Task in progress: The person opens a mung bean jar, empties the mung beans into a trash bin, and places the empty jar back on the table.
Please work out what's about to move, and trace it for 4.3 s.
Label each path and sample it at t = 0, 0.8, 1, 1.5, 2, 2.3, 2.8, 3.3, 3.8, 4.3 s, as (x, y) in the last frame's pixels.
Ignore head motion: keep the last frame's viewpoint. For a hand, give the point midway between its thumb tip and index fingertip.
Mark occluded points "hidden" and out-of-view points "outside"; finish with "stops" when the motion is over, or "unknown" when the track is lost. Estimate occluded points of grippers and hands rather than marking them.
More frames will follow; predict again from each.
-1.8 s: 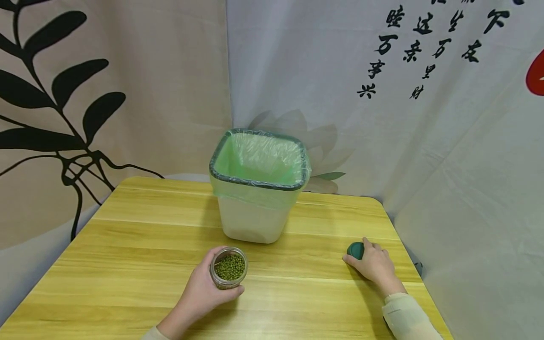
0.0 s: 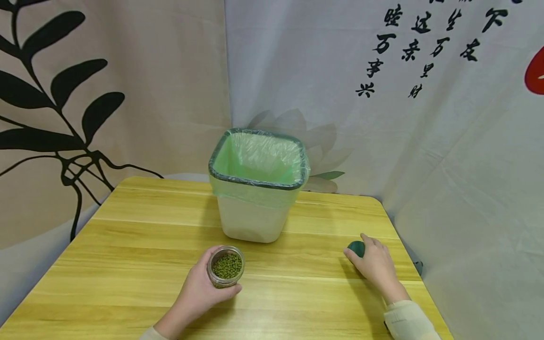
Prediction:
clear mung bean jar: (225, 267) (221, 266) (218, 265) (209, 257) (194, 248) (189, 241) (181, 225) (183, 205) (184, 185) (189, 164)
left hand: (229, 266) (225, 265) (223, 262) (212, 254) (197, 244) (192, 238) (185, 224) (187, 206) (187, 186) (192, 166)
right hand: (348, 242) (334, 241) (332, 241) (327, 236) (319, 222) (313, 212) (305, 198) (298, 187) (287, 184) (282, 187)

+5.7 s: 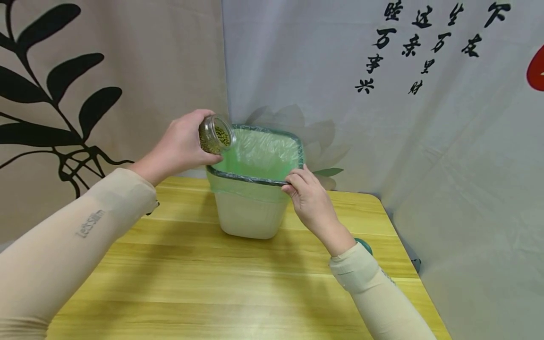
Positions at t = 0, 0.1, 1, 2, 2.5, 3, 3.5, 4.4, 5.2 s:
clear mung bean jar: (216, 135) (218, 136) (225, 138) (227, 139) (228, 141) (230, 141) (232, 141) stops
left hand: (212, 138) (214, 138) (221, 140) (222, 140) (223, 140) (225, 141) stops

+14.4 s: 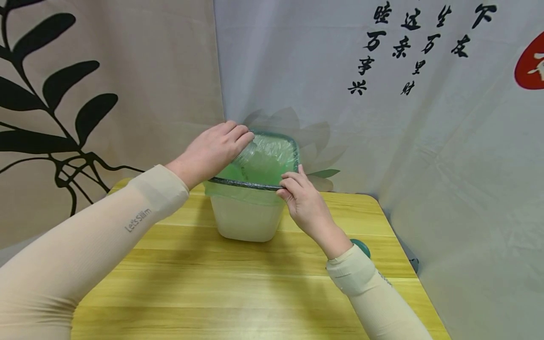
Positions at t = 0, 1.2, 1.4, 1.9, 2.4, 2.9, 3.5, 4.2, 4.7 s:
clear mung bean jar: (242, 152) (244, 153) (244, 153) (244, 156) hidden hidden (230, 147) (227, 139) (218, 135)
left hand: (237, 140) (237, 141) (238, 141) (241, 144) (241, 150) (240, 151) (221, 133) stops

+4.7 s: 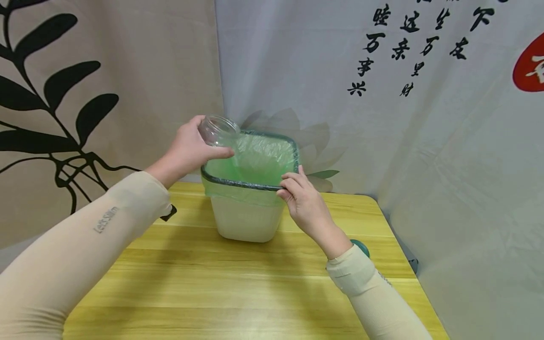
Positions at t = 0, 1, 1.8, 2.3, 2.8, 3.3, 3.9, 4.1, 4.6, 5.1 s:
clear mung bean jar: (218, 135) (178, 143) (164, 176) (173, 209) (190, 226) (196, 233) (203, 244) (204, 247) (211, 257) (219, 265)
left hand: (219, 137) (189, 143) (175, 174) (184, 206) (199, 222) (202, 229) (207, 241) (209, 245) (216, 256) (222, 263)
right hand: (273, 192) (274, 191) (274, 191) (273, 189) (284, 184) (297, 197) (310, 209) (316, 213) (319, 226) (316, 236)

